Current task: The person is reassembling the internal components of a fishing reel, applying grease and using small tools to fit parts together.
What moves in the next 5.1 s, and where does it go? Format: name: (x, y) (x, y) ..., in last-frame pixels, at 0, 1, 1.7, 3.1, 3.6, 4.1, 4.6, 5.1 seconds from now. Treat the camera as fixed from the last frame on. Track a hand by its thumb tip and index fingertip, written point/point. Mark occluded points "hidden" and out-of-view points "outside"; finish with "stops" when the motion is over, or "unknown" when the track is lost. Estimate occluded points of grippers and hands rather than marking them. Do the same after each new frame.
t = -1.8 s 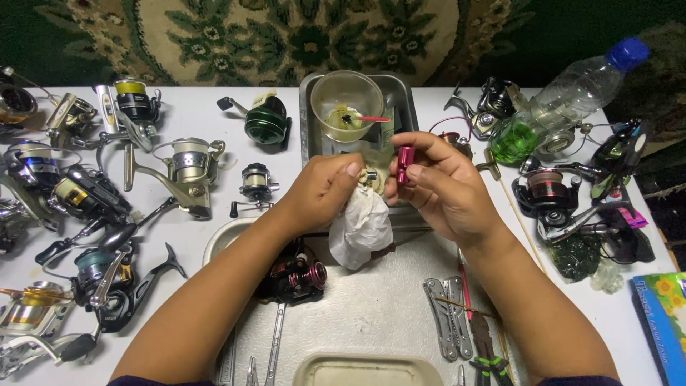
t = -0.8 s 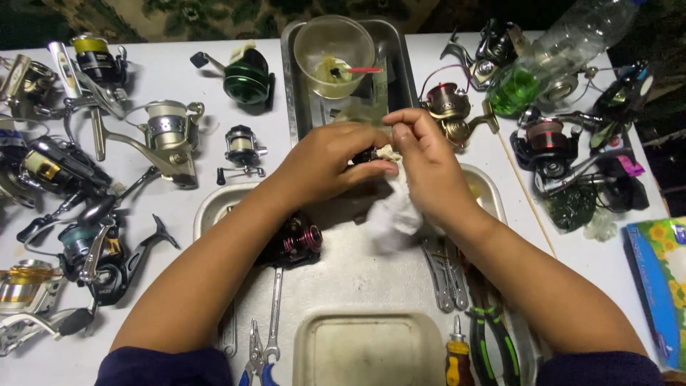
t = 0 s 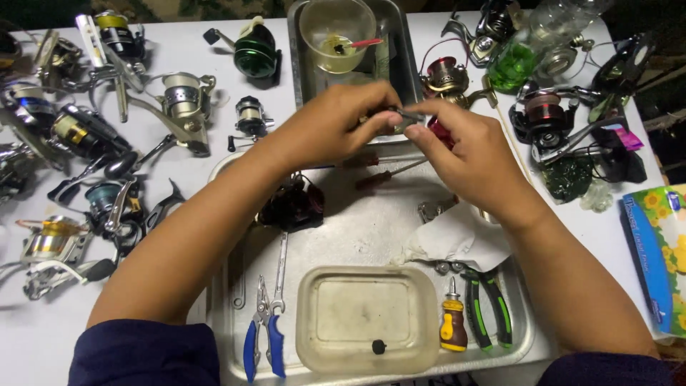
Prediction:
magenta metal knob cylinder: (439, 131) (418, 186) (416, 199) (380, 206) stops
black reel handle with metal tip: (394, 116) (377, 195) (363, 230) (362, 131) (323, 115) (337, 68) (322, 52) (327, 63)
crumpled white tissue: (461, 238) (461, 238) (461, 238) (473, 222) (466, 236) (460, 248) stops
red-handled grease brush: (361, 44) (361, 44) (361, 44) (361, 44) (361, 44) (361, 44) (361, 44) (341, 49)
left hand: (398, 122)/(395, 118) (379, 186)/(400, 178) (370, 222)/(390, 222) (365, 92)/(373, 113) (325, 71)/(333, 91) (340, 47)/(347, 45) (324, 38)/(335, 33) (333, 56)/(340, 50)
right hand: (409, 132)/(406, 114) (375, 180)/(379, 168) (403, 203)/(381, 186) (495, 226)/(486, 215) (447, 279)/(430, 265) (474, 233)/(470, 220) (404, 79)/(405, 31) (359, 54)/(351, 37)

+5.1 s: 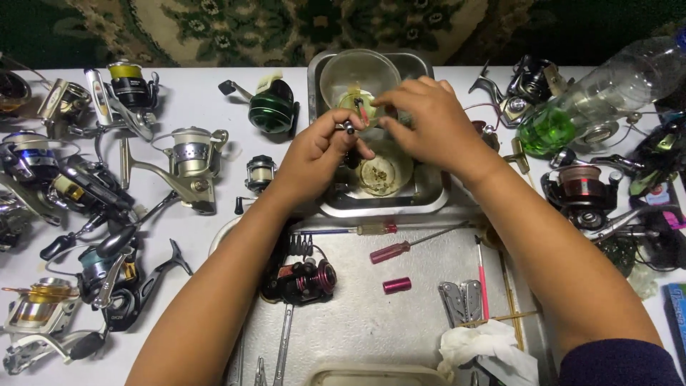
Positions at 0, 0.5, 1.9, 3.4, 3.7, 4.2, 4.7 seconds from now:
black reel handle with metal tip: (349, 139) (342, 133) (344, 103) (356, 87) (359, 89) (357, 96) (353, 140)
red-handled grease brush: (363, 112) (379, 87) (413, 83) (435, 85) (437, 89) (444, 86) (444, 94)
left hand: (356, 133)/(364, 124) (349, 128)/(359, 125) (348, 108)/(354, 110) (354, 94)/(350, 82) (355, 98)/(352, 84) (355, 104)/(355, 88) (358, 137)/(372, 130)
right hand: (383, 122)/(375, 105) (377, 86)/(376, 84) (418, 69)/(412, 70) (423, 89)/(429, 82) (427, 88)/(430, 89) (439, 83)/(441, 81) (433, 93)/(438, 96)

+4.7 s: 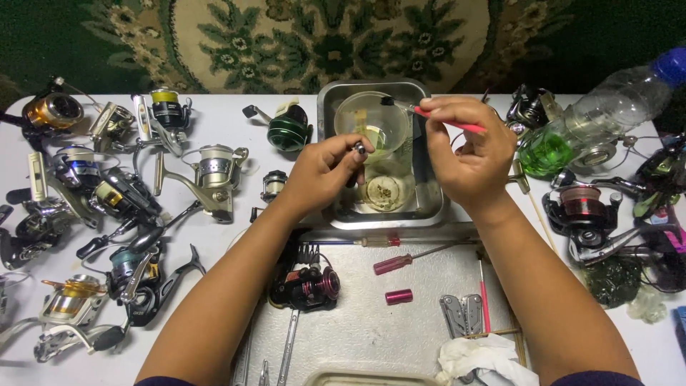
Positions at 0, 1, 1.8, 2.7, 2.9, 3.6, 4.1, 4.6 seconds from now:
black reel handle with metal tip: (357, 157) (357, 140) (358, 145) (353, 148) (351, 146) (356, 130) (361, 129) (363, 130)
red-handled grease brush: (435, 116) (431, 134) (422, 155) (399, 129) (401, 132) (426, 114) (422, 119) (424, 120)
left hand: (361, 154)/(374, 148) (354, 147)/(362, 138) (358, 152)/(364, 141) (356, 151)/(365, 143) (352, 146)/(362, 137) (357, 139)/(359, 133) stops
right hand: (425, 115)/(429, 118) (423, 136)/(436, 138) (409, 156)/(414, 163) (391, 133)/(390, 127) (395, 136)/(392, 133) (427, 112)/(425, 105) (425, 117)/(422, 114) (426, 116)/(423, 115)

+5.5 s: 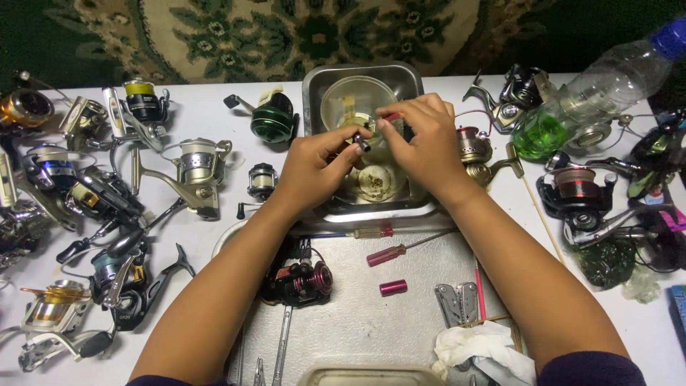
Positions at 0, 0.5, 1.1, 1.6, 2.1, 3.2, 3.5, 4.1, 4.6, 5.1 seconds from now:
black reel handle with metal tip: (359, 143) (357, 146) (354, 140) (345, 136) (341, 130) (360, 143) (363, 147) (364, 151) stops
short thin wooden stick: (490, 320) (490, 320) (510, 318) (535, 293) (442, 86) (396, 157) (404, 167) stops
left hand: (359, 147)/(368, 129) (357, 152)/(364, 133) (351, 142)/(362, 135) (345, 140)/(355, 131) (339, 139)/(346, 120) (357, 145)/(365, 133) (357, 149)/(366, 136) (364, 150)/(377, 143) (366, 153)/(377, 143) (361, 154)/(365, 142)
right hand: (380, 120)/(379, 113) (467, 113)/(458, 116) (533, 318)/(518, 303) (536, 295)/(534, 288) (425, 134)/(421, 106) (394, 155)/(396, 159) (385, 158)/(383, 167) stops

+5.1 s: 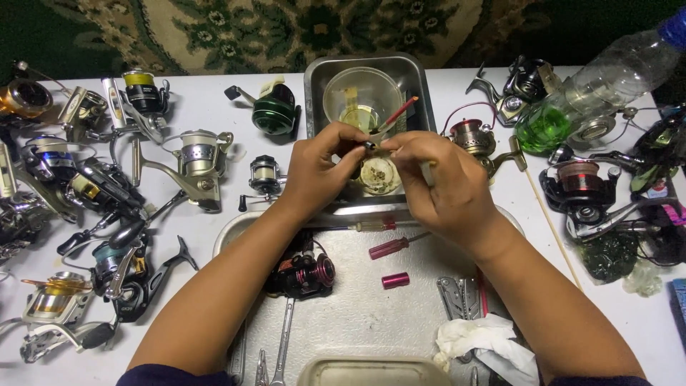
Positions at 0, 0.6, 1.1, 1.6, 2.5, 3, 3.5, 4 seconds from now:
black reel handle with metal tip: (368, 146) (371, 151) (367, 154) (367, 157) (372, 157) (374, 160) (374, 157) (377, 153)
short thin wooden stick: (416, 155) (413, 149) (418, 153) (418, 163) (431, 173) (435, 175) (418, 182) (416, 173)
left hand: (365, 146)/(369, 133) (370, 151)/(373, 138) (367, 154)/(371, 145) (366, 158)/(370, 151) (373, 156)/(382, 146) (372, 158)/(383, 151) (375, 157)/(386, 143) (376, 154)/(387, 142)
right hand: (391, 152)/(393, 157) (397, 147)/(409, 145) (391, 152)/(403, 150) (390, 161)/(401, 165) (401, 164)/(419, 173) (409, 170)/(433, 175) (386, 170)/(403, 181) (392, 158)/(397, 173)

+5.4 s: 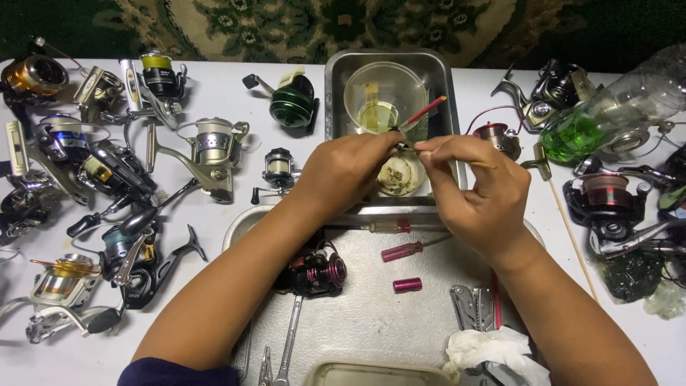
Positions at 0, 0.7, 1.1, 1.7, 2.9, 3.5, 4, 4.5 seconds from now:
black reel handle with metal tip: (400, 144) (374, 157) (376, 149) (377, 148) (381, 82) (380, 87) (384, 85) (386, 87)
red-handled grease brush: (420, 114) (420, 114) (420, 114) (420, 114) (421, 103) (449, 70) stops
short thin wooden stick: (452, 158) (480, 135) (473, 139) (468, 141) hidden hidden hidden hidden
left hand: (394, 151)/(400, 141) (382, 131)/(396, 136) (386, 134)/(394, 136) (386, 142)/(391, 139) (385, 86)/(392, 81) (382, 94)/(380, 85) (383, 95)/(384, 90) (385, 97)/(385, 89)
right hand: (425, 150)/(434, 158) (458, 131)/(466, 125) (450, 134)/(456, 128) (445, 139)/(449, 132) (416, 100)/(415, 94) (462, 58)/(454, 65) (462, 59)/(456, 65) (471, 56)/(466, 63)

